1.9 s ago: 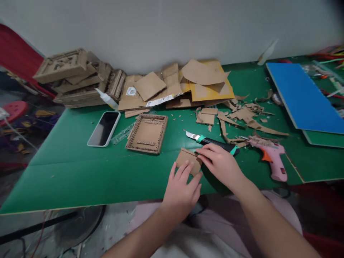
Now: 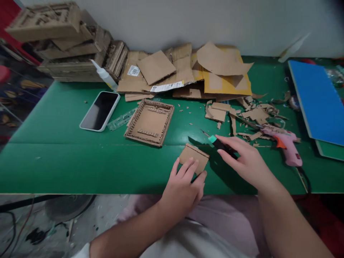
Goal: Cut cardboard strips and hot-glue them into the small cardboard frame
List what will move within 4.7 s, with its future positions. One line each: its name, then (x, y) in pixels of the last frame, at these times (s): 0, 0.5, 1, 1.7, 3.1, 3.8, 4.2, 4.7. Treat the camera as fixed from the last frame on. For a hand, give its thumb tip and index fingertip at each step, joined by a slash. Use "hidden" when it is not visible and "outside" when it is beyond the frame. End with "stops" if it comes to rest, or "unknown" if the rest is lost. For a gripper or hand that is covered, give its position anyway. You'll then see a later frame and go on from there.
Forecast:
black and teal utility knife: (221, 146) (207, 154) (210, 155) (207, 163) (209, 161) stops
right hand: (221, 150)/(216, 137) (210, 153)/(202, 146) (211, 152)/(205, 147) (213, 168)/(201, 154) (215, 169)/(204, 150) (220, 171)/(206, 153) (221, 172)/(207, 152) (222, 168)/(208, 152)

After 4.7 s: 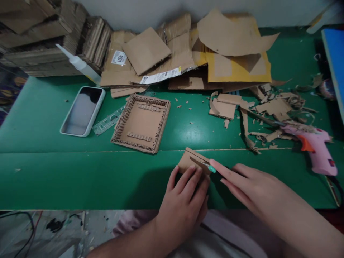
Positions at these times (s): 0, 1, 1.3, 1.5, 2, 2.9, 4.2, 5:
black and teal utility knife: (217, 172) (216, 170) (215, 169) (234, 161) (209, 150) (226, 128) (219, 132) (218, 133)
left hand: (205, 197)/(210, 179) (205, 196)/(210, 180) (204, 195)/(209, 180) (204, 195)/(211, 181) (204, 187)/(201, 177) (77, 106)/(81, 107) (96, 111)/(81, 94) (103, 114)/(99, 104)
right hand: (231, 180)/(213, 160) (229, 176)/(209, 157) (232, 178)/(211, 158) (229, 169)/(221, 149) (209, 159)/(209, 152) (221, 134)/(221, 126) (216, 138)/(216, 133) (214, 138)/(215, 134)

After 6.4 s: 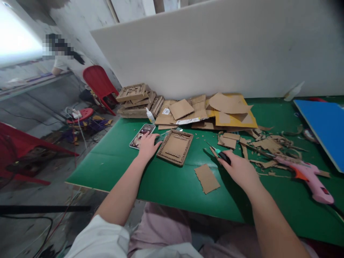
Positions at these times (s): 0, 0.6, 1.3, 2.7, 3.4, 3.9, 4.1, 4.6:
black and teal utility knife: (223, 156) (223, 156) (230, 152) (238, 154) (240, 152) (257, 150) (256, 151) (235, 157)
clear plastic ruler: (161, 135) (155, 133) (201, 171) (212, 180) (206, 181) (208, 153) (217, 172) (214, 183)
small cardboard frame: (175, 147) (175, 147) (178, 148) (179, 140) stops
left hand: (161, 141)/(159, 136) (153, 136)/(154, 135) (190, 171)/(190, 164) (205, 174)/(214, 173) (210, 179)/(217, 175) (199, 151)/(200, 155) (206, 163)/(201, 169) (207, 172)/(201, 177)
right hand: (220, 158)/(223, 158) (221, 158)/(222, 158) (227, 155)/(227, 153) (235, 147)/(229, 149) (229, 150)/(233, 145) (248, 143)/(249, 143) (249, 143)/(248, 144) (224, 154)/(224, 152)

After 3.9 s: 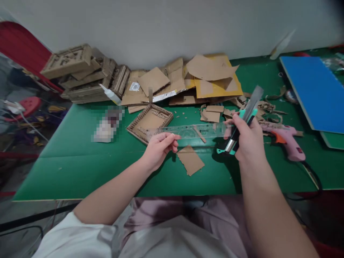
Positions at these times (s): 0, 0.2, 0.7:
black and teal utility knife: (243, 122) (241, 124) (218, 134)
clear plastic ruler: (188, 135) (199, 155) (197, 166)
left hand: (176, 134)/(179, 138) (186, 148)/(181, 154) (189, 156)/(183, 161)
right hand: (233, 115)/(234, 115) (234, 116)/(233, 117) (206, 133)/(207, 130)

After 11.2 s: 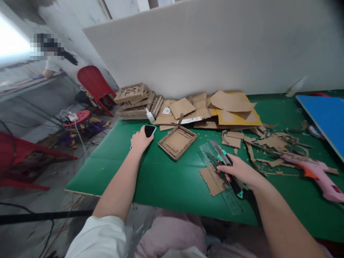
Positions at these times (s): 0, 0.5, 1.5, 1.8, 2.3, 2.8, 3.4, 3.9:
black and teal utility knife: (228, 169) (228, 169) (228, 169) (227, 168) (227, 168) (232, 163) (225, 168) (228, 166)
left hand: (154, 135)/(145, 126) (154, 136)/(144, 128) (157, 150)/(159, 145) (192, 169)/(196, 162) (216, 190)/(220, 179) (217, 191)/(219, 171) (220, 192)/(220, 171) (222, 196)/(218, 175)

